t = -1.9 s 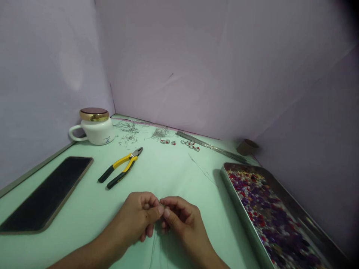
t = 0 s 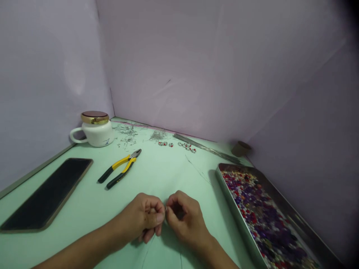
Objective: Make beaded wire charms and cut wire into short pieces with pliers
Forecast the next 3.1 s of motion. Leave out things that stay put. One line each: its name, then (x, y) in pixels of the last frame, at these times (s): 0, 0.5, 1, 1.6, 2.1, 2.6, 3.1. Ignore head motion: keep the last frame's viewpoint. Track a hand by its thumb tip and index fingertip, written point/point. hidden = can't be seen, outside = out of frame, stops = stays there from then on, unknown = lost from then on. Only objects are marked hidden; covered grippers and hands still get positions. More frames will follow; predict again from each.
thin silver wire: (165, 217) (165, 212) (166, 212) (164, 210) (164, 211) (165, 214) (163, 209)
left hand: (169, 216)/(161, 221) (166, 214)/(160, 219) (168, 210)/(160, 220) (165, 210)/(158, 220) (168, 207)/(162, 216) (167, 209)/(159, 211) (163, 204)/(161, 206)
right hand: (168, 209)/(167, 211) (168, 205)/(163, 205) (169, 208)/(167, 213) (166, 203)/(163, 202) (166, 202)/(167, 208) (165, 209)/(164, 214) (165, 208)/(167, 214)

